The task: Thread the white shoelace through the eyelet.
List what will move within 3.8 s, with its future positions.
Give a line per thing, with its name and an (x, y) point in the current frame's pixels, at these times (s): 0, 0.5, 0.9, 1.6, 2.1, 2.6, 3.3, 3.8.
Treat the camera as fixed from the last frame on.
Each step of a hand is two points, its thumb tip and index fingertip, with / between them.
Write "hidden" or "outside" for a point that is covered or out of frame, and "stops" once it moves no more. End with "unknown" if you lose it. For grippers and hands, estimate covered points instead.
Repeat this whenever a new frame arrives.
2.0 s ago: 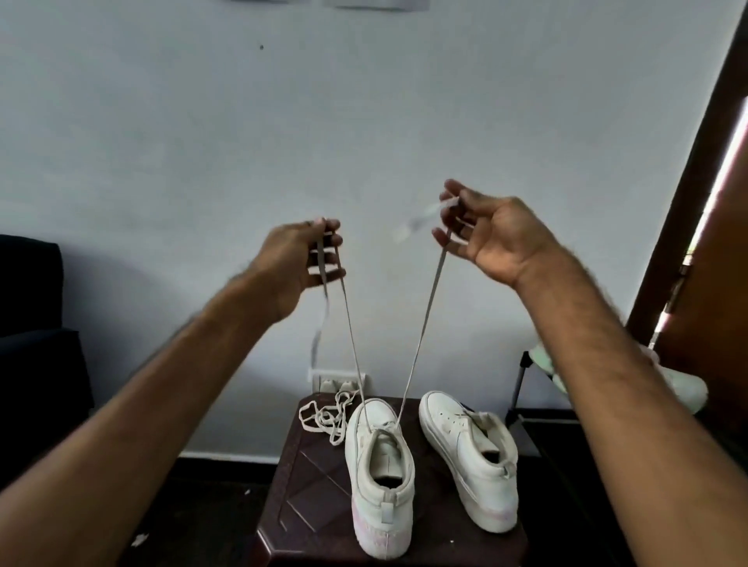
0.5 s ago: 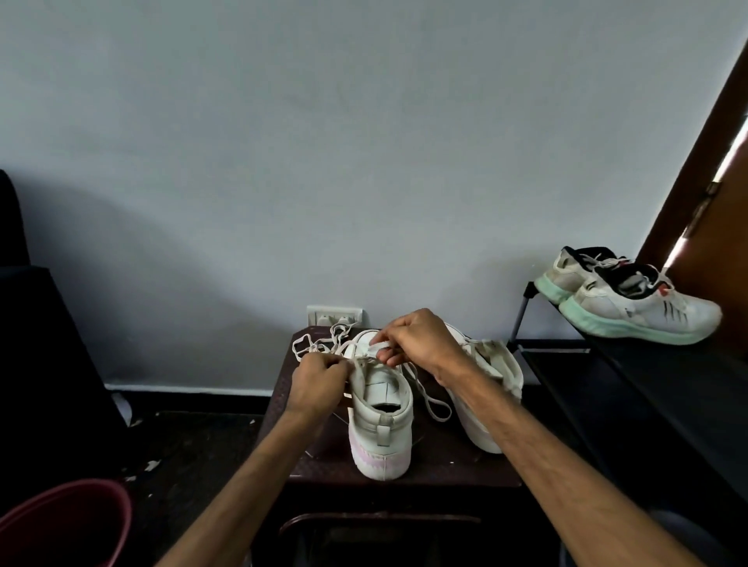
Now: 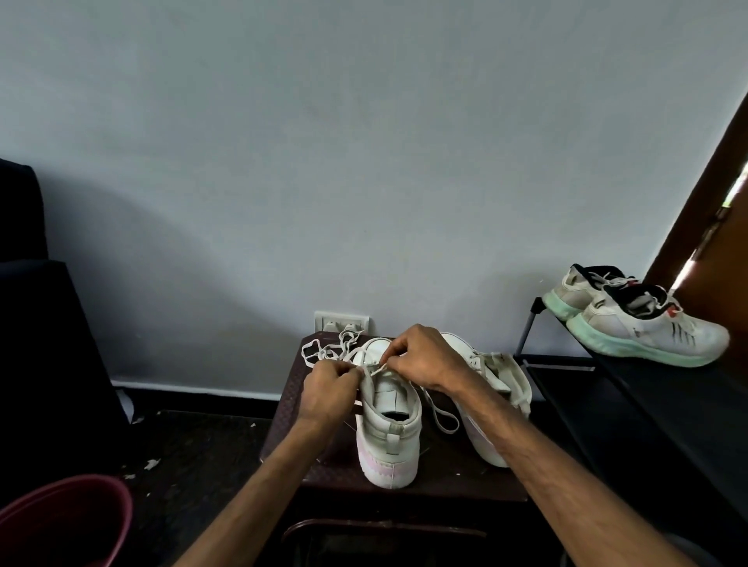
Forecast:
white high-top sneaker: (387, 419) (387, 420) (404, 420) (400, 422) (394, 418) (399, 418) (393, 418) (399, 423)
white shoelace: (397, 376) (375, 369) (346, 367) (374, 381) (360, 381) (340, 355) (303, 423) (323, 438)
left hand: (360, 370)/(370, 381) (360, 368)/(369, 380) (382, 380)/(379, 384) (372, 371)/(374, 380) (351, 354)/(347, 366) (226, 294)/(239, 304) (240, 345)/(222, 383) (279, 387)/(253, 418)
right hand: (394, 361)/(381, 363) (386, 364)/(387, 368) (383, 358)/(389, 374) (384, 388)/(391, 375) (383, 388)/(392, 374) (389, 386)/(394, 370) (370, 358)/(357, 341) (322, 355)/(324, 351)

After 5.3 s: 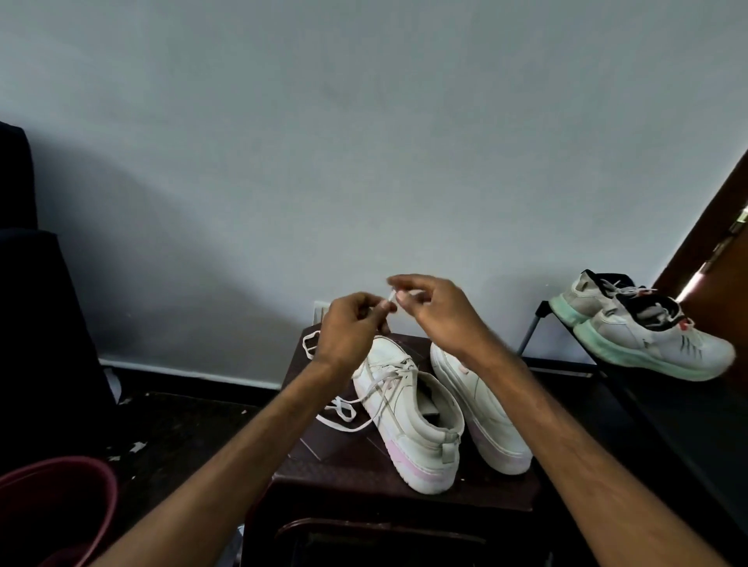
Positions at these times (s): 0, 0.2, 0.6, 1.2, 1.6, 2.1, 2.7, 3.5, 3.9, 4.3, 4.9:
white high-top sneaker: (411, 419) (417, 424) (423, 426) (427, 425) (426, 425) (423, 426) (388, 425) (383, 434) stops
white shoelace: (368, 388) (379, 396) (331, 401) (333, 402) (332, 402) (328, 400) (425, 375) (412, 379) (418, 409) (416, 416) (415, 408)
left hand: (385, 301)/(391, 308) (401, 331)/(401, 340) (426, 356)/(418, 352) (416, 358)/(417, 361) (421, 358)/(417, 354) (423, 364)/(422, 360) (414, 371)/(412, 366) (411, 388)/(392, 381) (412, 396)/(396, 378) stops
right hand: (396, 297)/(388, 284) (424, 392)/(412, 379) (437, 361)/(429, 369) (440, 363)/(431, 363) (437, 365)/(429, 365) (438, 365)/(430, 366) (429, 384)/(419, 387) (421, 376)/(421, 377) (444, 423)/(444, 413) (424, 415)/(427, 412) (440, 409)/(437, 398)

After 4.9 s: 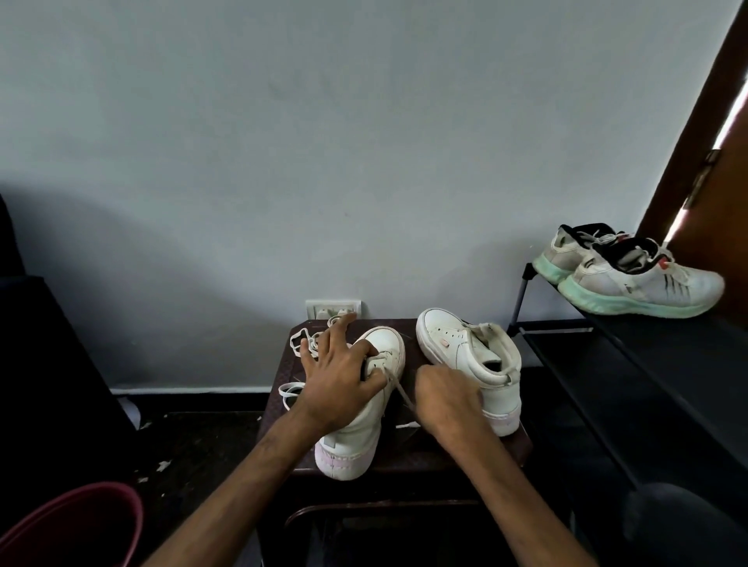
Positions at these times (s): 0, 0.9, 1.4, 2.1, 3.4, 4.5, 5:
white high-top sneaker: (361, 415) (362, 412) (362, 413) (366, 399) (365, 402) (372, 407) (385, 403)
white shoelace: (399, 387) (398, 386) (392, 376) (404, 354) (417, 399) (418, 411) (357, 363)
left hand: (384, 373)/(374, 357) (380, 369)/(372, 353) (378, 368)/(370, 352) (340, 354)/(342, 386) (343, 342)/(338, 347) (351, 347)/(348, 345) (350, 360)/(354, 361)
right hand: (422, 384)/(420, 374) (424, 391)/(424, 382) (412, 373)/(414, 365) (402, 359)/(407, 372) (429, 381)/(418, 381) (359, 357)/(368, 357) (364, 358)/(368, 359)

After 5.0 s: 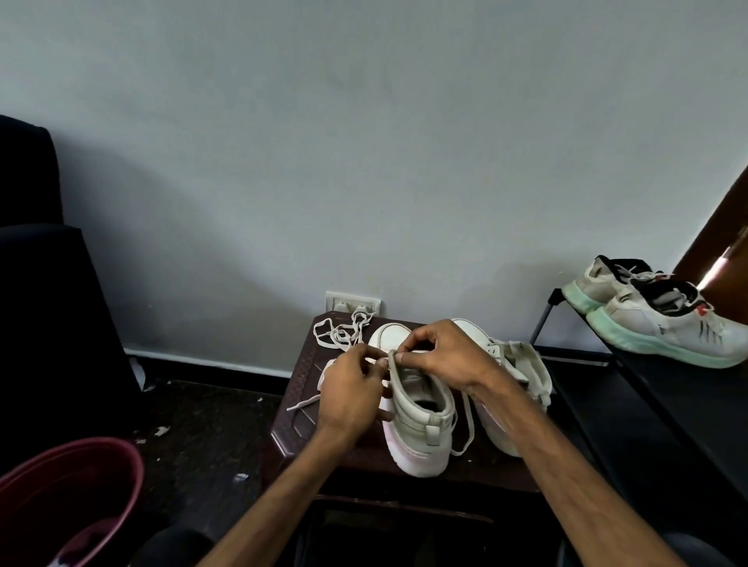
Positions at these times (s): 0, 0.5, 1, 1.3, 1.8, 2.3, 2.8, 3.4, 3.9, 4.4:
white high-top sneaker: (413, 406) (411, 401) (410, 408) (403, 402) (403, 404) (400, 401) (408, 393) (408, 393) (408, 393) (434, 406)
white shoelace: (386, 361) (379, 370) (401, 362) (363, 351) (398, 362) (336, 349) (348, 418) (363, 328) (378, 369) (334, 402)
left hand: (380, 358)/(383, 359) (367, 374)/(374, 386) (402, 358)/(398, 359) (326, 334)/(341, 336) (399, 364)/(391, 371) (237, 294)/(239, 314) (348, 412)/(311, 445) (360, 372)/(347, 363) (383, 288)/(396, 299) (435, 347)/(429, 350)
right hand: (393, 358)/(397, 360) (406, 366)/(410, 363) (406, 366)/(407, 361) (405, 366)/(408, 362) (405, 368)/(410, 364) (407, 368)/(416, 355) (316, 396)/(300, 392) (346, 230)/(339, 231) (382, 297)/(384, 291) (444, 347)/(448, 366)

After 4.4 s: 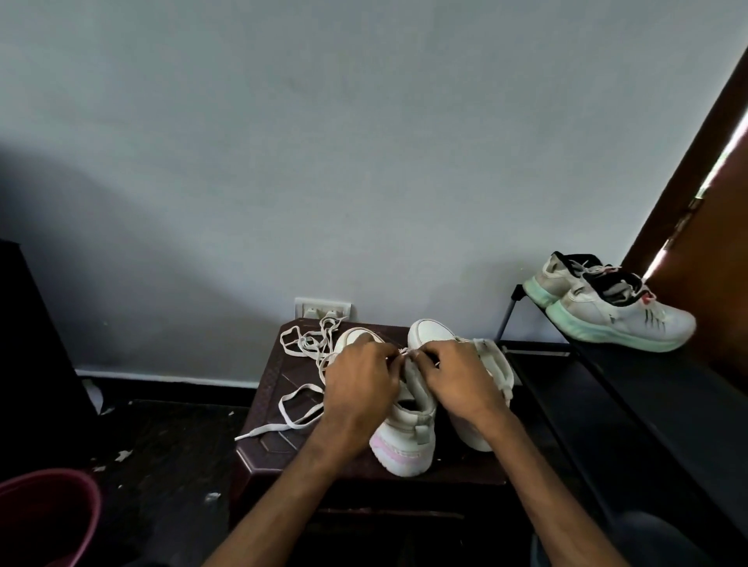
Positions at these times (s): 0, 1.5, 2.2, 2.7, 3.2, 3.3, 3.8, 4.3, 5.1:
white high-top sneaker: (400, 409) (389, 418) (384, 424) (379, 422) (382, 423) (382, 424) (379, 414) (380, 408) (404, 420)
white shoelace: (302, 412) (399, 373) (391, 375) (389, 373) (386, 367) (384, 365) (386, 368) (391, 374) (427, 265)
left hand: (402, 349)/(396, 353) (393, 376)/(379, 368) (392, 376)/(379, 363) (391, 376)/(382, 362) (390, 378)/(381, 340) (389, 377)/(374, 331) (364, 354)/(354, 353) (360, 346)/(346, 367) (359, 99)/(365, 131)
right hand: (411, 349)/(415, 367) (421, 370)/(419, 381) (390, 371)/(397, 373) (386, 369)/(392, 371) (382, 371)/(391, 375) (381, 370)/(390, 374) (390, 371)/(397, 368) (401, 391)/(405, 380) (429, 146)/(417, 149)

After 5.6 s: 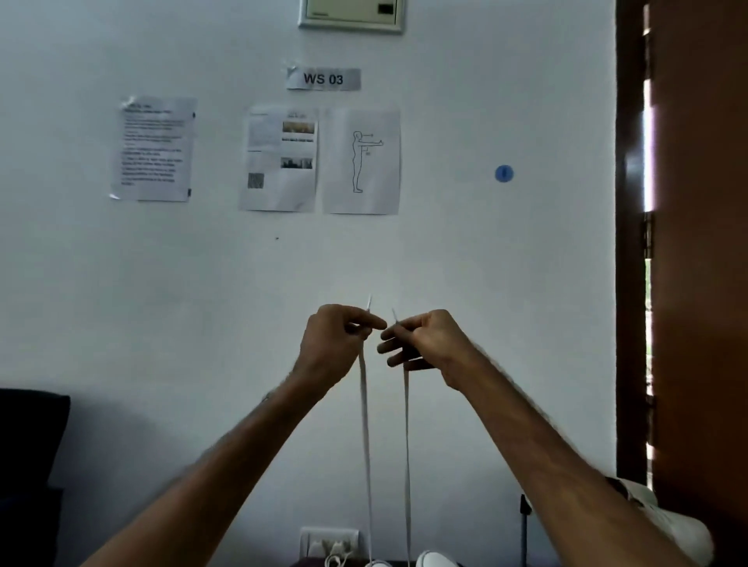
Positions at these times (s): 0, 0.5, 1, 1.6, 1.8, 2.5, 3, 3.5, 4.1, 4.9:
white high-top sneaker: (379, 563) (379, 563) (379, 563) (379, 563) (379, 563) (379, 563) outside outside outside outside
white shoelace: (406, 444) (400, 441) (391, 517) (393, 566) outside outside outside outside outside hidden
left hand: (365, 329)/(384, 324) (388, 325)/(396, 330) (400, 439)/(404, 462) (395, 535)/(400, 557) (384, 536)/(384, 541) outside/(371, 557) outside outside outside outside
right hand: (395, 329)/(384, 340) (398, 334)/(390, 328) (407, 460)/(392, 477) (410, 515)/(402, 529) (390, 514)/(363, 565) (367, 536)/(339, 566) (404, 536)/(398, 566) outside outside outside

